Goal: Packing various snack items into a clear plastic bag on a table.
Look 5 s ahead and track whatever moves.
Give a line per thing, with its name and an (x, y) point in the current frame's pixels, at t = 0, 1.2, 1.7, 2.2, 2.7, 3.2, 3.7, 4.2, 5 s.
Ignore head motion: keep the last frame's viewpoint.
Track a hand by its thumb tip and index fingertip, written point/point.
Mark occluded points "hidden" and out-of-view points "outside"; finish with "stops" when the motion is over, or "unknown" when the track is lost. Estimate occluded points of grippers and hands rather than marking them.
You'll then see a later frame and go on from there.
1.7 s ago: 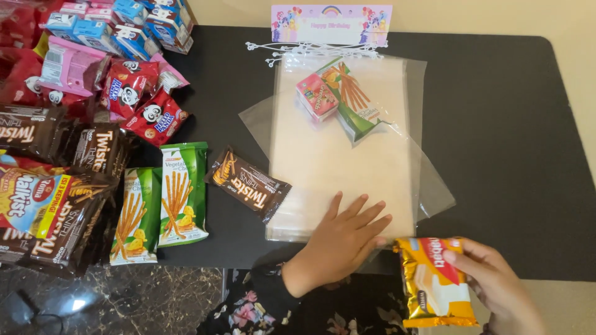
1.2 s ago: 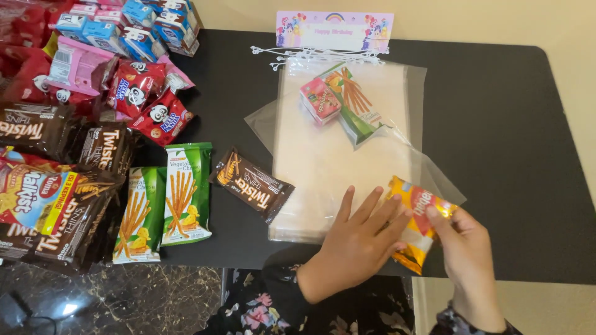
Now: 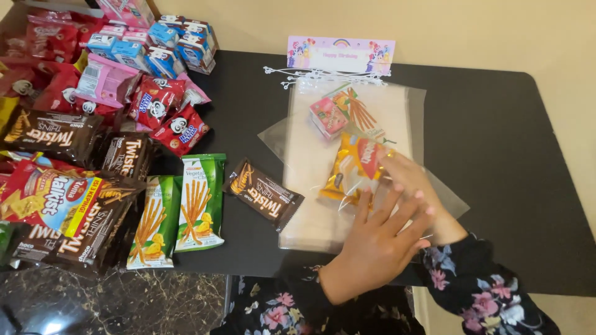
orange Nabati wafer packet: (355, 168) (313, 156) (309, 157) (299, 147) (294, 142) (291, 136) stops
left hand: (427, 239)/(431, 212) (413, 250)/(416, 224) (414, 249)/(416, 223) (413, 251)/(415, 224) (414, 249)/(419, 227) stops
right hand: (374, 148)/(365, 159) (336, 150)/(329, 162) (324, 179)/(319, 154) (308, 171)/(311, 145) (308, 178)/(298, 152) (303, 170)/(292, 146) (299, 162)/(294, 134) (294, 156)/(286, 129) (329, 171)/(335, 142)

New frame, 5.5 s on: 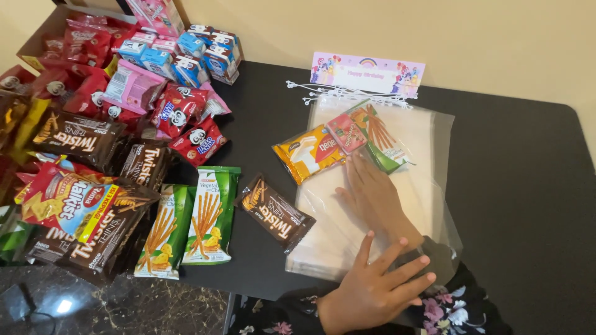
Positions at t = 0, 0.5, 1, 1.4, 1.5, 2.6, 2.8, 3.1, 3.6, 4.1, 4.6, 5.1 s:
brown Twister Thins packet: (276, 212) (276, 212) (276, 212) (276, 212) (276, 212) (337, 239) (371, 260) (411, 260) (495, 284) (497, 283) (443, 292) (395, 233)
clear plastic bag: (370, 195) (371, 196) (371, 196) (371, 196) (377, 200) (377, 200) (377, 200) (377, 200) (377, 200) (375, 203) (382, 206) (380, 206)
left hand: (420, 297)/(431, 277) (422, 295)/(427, 272) (422, 300)/(427, 272) (399, 297)/(406, 270) (351, 266)/(360, 243) (348, 270)/(364, 265) (382, 304)/(399, 299) (372, 271)/(385, 246) (408, 305)/(417, 259) (402, 289)/(411, 261) (420, 296)/(431, 267) (419, 299)/(430, 269)
right hand: (338, 189)/(348, 160) (348, 193)/(361, 158) (351, 200)/(356, 170) (374, 252)/(370, 217) (382, 269)/(386, 231) (406, 334)/(393, 284) (385, 309)/(398, 247) (413, 305)/(438, 241) (522, 294)/(520, 264) (527, 296)/(528, 262) (464, 298)/(450, 272) (402, 274)/(417, 222)

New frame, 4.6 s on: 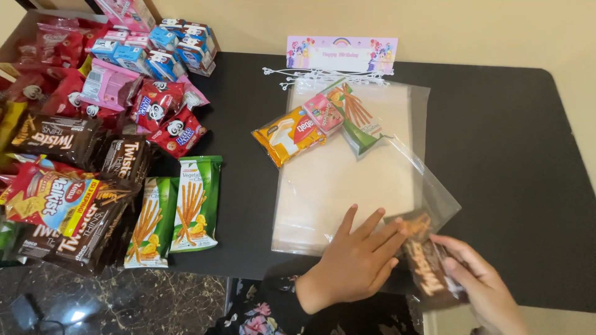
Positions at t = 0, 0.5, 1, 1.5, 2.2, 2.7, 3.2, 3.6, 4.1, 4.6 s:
brown Twister Thins packet: (427, 261) (375, 207) (348, 193) (332, 182) (325, 177) (318, 165) (321, 159) (320, 163) stops
left hand: (396, 260)/(405, 233) (393, 263)/(402, 233) (393, 266)/(403, 238) (391, 266)/(403, 239) (393, 267)/(403, 242) (393, 266)/(403, 241) (394, 267)/(403, 242) (395, 268)/(407, 243) (368, 234)/(372, 193) (327, 195)/(310, 168)
right hand: (445, 263)/(432, 241) (382, 245)/(395, 194) (351, 223)/(343, 187) (328, 207)/(331, 167) (318, 199)/(327, 159) (311, 197)/(310, 166) (314, 195)/(310, 161) (319, 190)/(308, 169) (328, 187)/(321, 156) (328, 183)/(335, 143)

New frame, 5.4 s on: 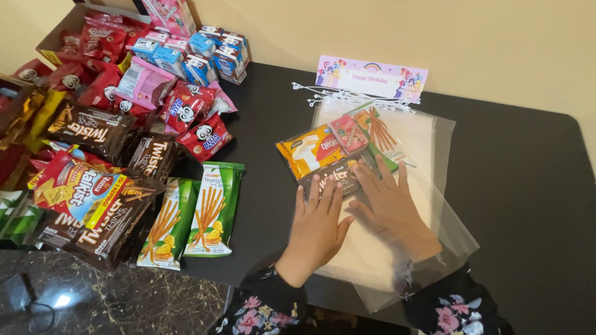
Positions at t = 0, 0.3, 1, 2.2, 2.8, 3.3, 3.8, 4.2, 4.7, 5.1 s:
red Malkist cracker packet: (79, 189) (79, 189) (79, 189) (79, 189) (78, 181) (78, 185) (85, 181) (68, 180) (340, 230) (344, 226)
left hand: (353, 217)/(339, 187) (354, 217)/(338, 188) (354, 219)/(339, 188) (355, 231)/(338, 189) (103, 208)/(75, 187) (92, 208)/(68, 191) (104, 191)/(63, 161) (100, 194)/(49, 168) (356, 262)/(350, 226) (325, 225)/(337, 217)
right hand: (345, 206)/(354, 168) (347, 204)/(361, 166) (349, 202)/(360, 168) (418, 293)/(421, 254) (467, 268)/(461, 265) (462, 262)/(457, 258) (467, 264)/(462, 262) (509, 268)/(502, 256) (368, 248)/(364, 221) (370, 241)/(367, 223)

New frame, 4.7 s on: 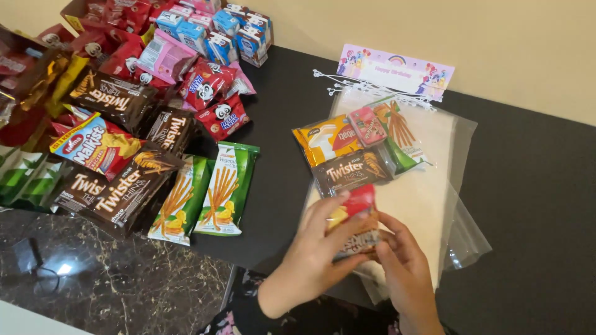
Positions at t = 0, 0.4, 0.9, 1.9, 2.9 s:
red Malkist cracker packet: (352, 221) (355, 218) (363, 200) stops
left hand: (367, 253)/(366, 217) (338, 215)/(350, 208) (336, 199)/(341, 188) (323, 179)/(331, 178) (326, 199)/(327, 185)
right hand: (379, 242)/(376, 215) (380, 235)/(377, 217) (366, 223)/(372, 211) (365, 220)/(372, 206) (369, 236)/(378, 219)

